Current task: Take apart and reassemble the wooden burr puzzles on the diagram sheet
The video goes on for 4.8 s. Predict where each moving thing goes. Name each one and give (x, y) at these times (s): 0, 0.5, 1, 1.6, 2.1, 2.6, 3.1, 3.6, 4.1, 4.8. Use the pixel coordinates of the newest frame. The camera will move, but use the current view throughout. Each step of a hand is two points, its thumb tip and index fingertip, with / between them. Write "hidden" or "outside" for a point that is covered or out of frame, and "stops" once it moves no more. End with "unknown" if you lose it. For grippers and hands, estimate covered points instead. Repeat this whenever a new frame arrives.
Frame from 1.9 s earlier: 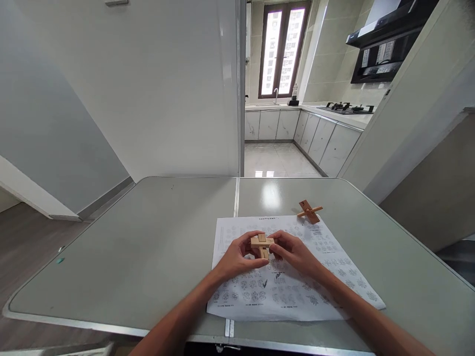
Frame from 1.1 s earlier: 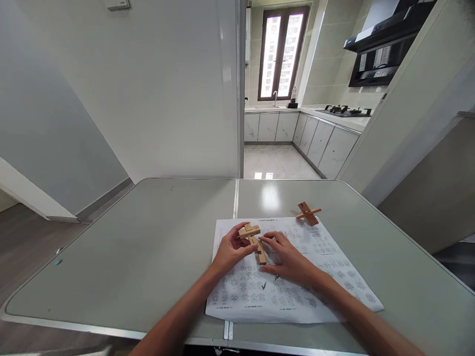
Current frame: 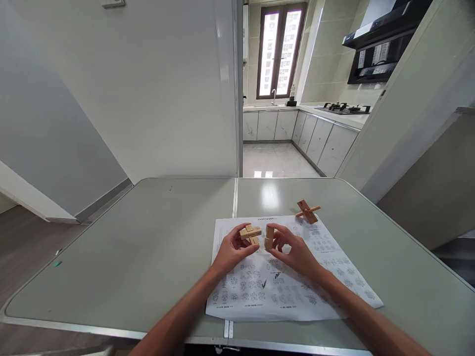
light wooden burr puzzle: (251, 233) (256, 238) (256, 239) (256, 239) (256, 239) (256, 241) (257, 244) (257, 245) (261, 247) (263, 244)
light wooden notched puzzle piece: (269, 237) (268, 240) (267, 241) (267, 241) (266, 241) (266, 242) (264, 245) (262, 247) hidden hidden
left hand: (259, 246)/(252, 225) (267, 252)/(260, 228) (268, 255)/(261, 228) (267, 254)/(260, 228) (268, 255)/(259, 230) (267, 257)/(262, 231) (268, 259)/(264, 233) (269, 262)/(264, 232) (270, 267)/(265, 236) (265, 262)/(261, 227)
right hand: (270, 248)/(267, 226) (270, 250)/(265, 230) (271, 250)/(263, 232) (271, 248)/(263, 231) (271, 249)/(263, 231) (269, 251)/(263, 232) (269, 251)/(261, 235) (269, 253)/(259, 236) (270, 243)/(267, 246) (271, 236)/(271, 249)

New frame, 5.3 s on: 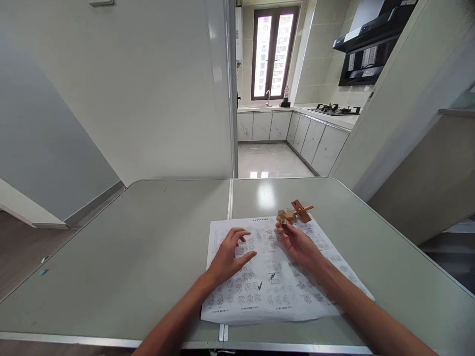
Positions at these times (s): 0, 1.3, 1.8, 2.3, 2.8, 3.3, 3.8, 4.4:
left hand: (256, 253)/(254, 236) (249, 250)/(252, 245) (220, 235)/(217, 225) (216, 232)/(214, 221) stops
right hand: (284, 221)/(283, 222) (278, 224)/(276, 218) (270, 230)/(269, 228) (266, 235)/(265, 234) (265, 240)/(264, 240) (266, 238)/(265, 238) (268, 236)/(266, 238) (299, 215)/(298, 212)

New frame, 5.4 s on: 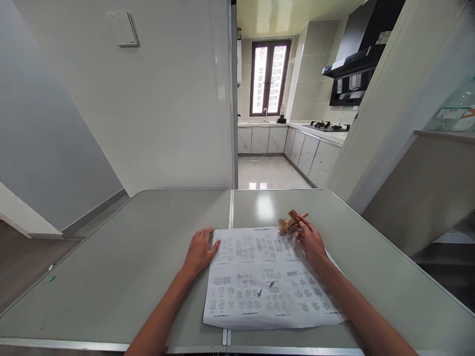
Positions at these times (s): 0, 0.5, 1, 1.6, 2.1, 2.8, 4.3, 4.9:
reddish-brown wooden slat puzzle: (298, 220) (309, 211) (280, 230) (254, 247) (244, 252) (244, 254) (243, 248) (244, 250)
left hand: (218, 240)/(216, 231) (218, 241)/(217, 232) (218, 241)/(217, 232) (248, 265)/(244, 233) (254, 274)/(250, 238) (254, 278)/(250, 241) (253, 268)/(244, 234) (253, 273)/(242, 233)
right hand: (298, 222)/(297, 218) (312, 217)/(310, 221) (285, 231)/(294, 241) (261, 243)/(271, 249) (252, 249)/(253, 250) (251, 250)/(252, 254) (260, 241)/(257, 243) (257, 246)/(252, 241)

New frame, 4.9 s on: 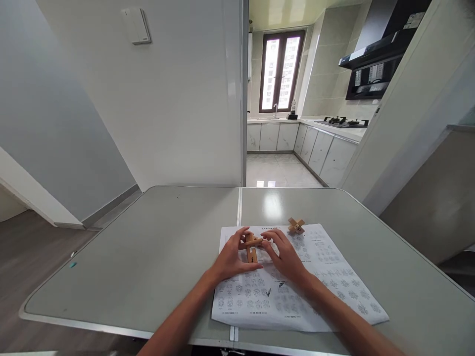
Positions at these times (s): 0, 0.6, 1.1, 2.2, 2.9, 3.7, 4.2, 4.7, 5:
left hand: (261, 270)/(251, 229) (266, 283)/(257, 234) (254, 240)/(250, 239) (256, 241)/(251, 246) (255, 240)/(250, 245) (255, 253)/(254, 257) (257, 258)/(250, 255) (255, 255)/(246, 238) (257, 264)/(254, 239)
right hand: (265, 243)/(261, 238) (265, 241)/(263, 243) (269, 240)/(268, 241) (263, 242)/(257, 237) (263, 242)/(257, 237) (271, 234)/(266, 233) (266, 238)/(260, 237) (260, 260)/(256, 236) (262, 269)/(256, 234)

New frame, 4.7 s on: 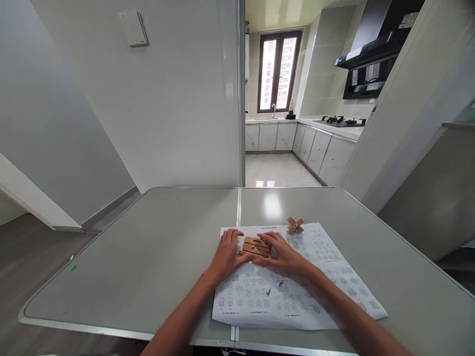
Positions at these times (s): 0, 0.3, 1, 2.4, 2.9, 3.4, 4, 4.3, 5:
light wooden burr puzzle: (295, 225) (295, 225) (295, 225) (293, 225) (292, 223) (280, 226) (254, 240) stops
reddish-brown wooden slat puzzle: (256, 247) (255, 250) (244, 244) (233, 233) stops
left hand: (254, 256)/(246, 238) (257, 264)/(254, 239) (250, 258)/(245, 233) (219, 229)/(223, 221) (226, 228)/(221, 222) (228, 227)/(227, 222) (264, 254)/(260, 234) (266, 258)/(259, 234) (263, 256)/(255, 230)
right hand: (259, 260)/(255, 237) (261, 269)/(256, 235) (260, 261)/(255, 234) (291, 223)/(295, 221) (288, 224)/(292, 222) (279, 227)/(280, 226) (264, 244)/(262, 242) (265, 240)/(264, 243) (264, 239)/(260, 238)

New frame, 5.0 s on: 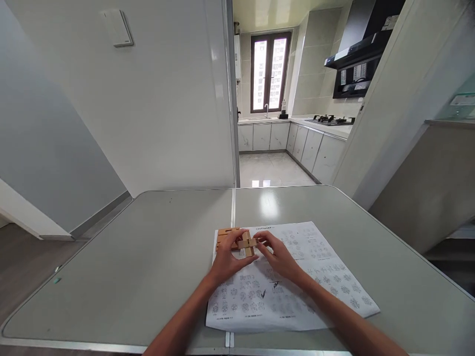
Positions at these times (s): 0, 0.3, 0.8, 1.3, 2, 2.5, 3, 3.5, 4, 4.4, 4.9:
light wooden puzzle bar: hidden hidden hidden hidden hidden hidden (248, 245) (249, 245) (229, 229) (231, 254) (230, 258)
left hand: (257, 258)/(249, 232) (258, 258)/(251, 235) (256, 255)/(250, 231) (255, 257)/(251, 235) (255, 252)/(248, 230) (259, 262)/(253, 236) (254, 259)/(250, 233) (256, 261)/(252, 234) (235, 236)/(226, 221) (236, 269)/(237, 242) (224, 266)/(240, 243)
right hand: (257, 241)/(254, 240) (258, 242)/(253, 244) (256, 246)/(256, 244) (256, 245)/(255, 244) (256, 245)/(255, 245) (256, 248)/(255, 248) (258, 248)/(254, 242) (256, 251)/(254, 245) (254, 250)/(256, 239) (256, 243)/(258, 236) (257, 241)/(259, 236)

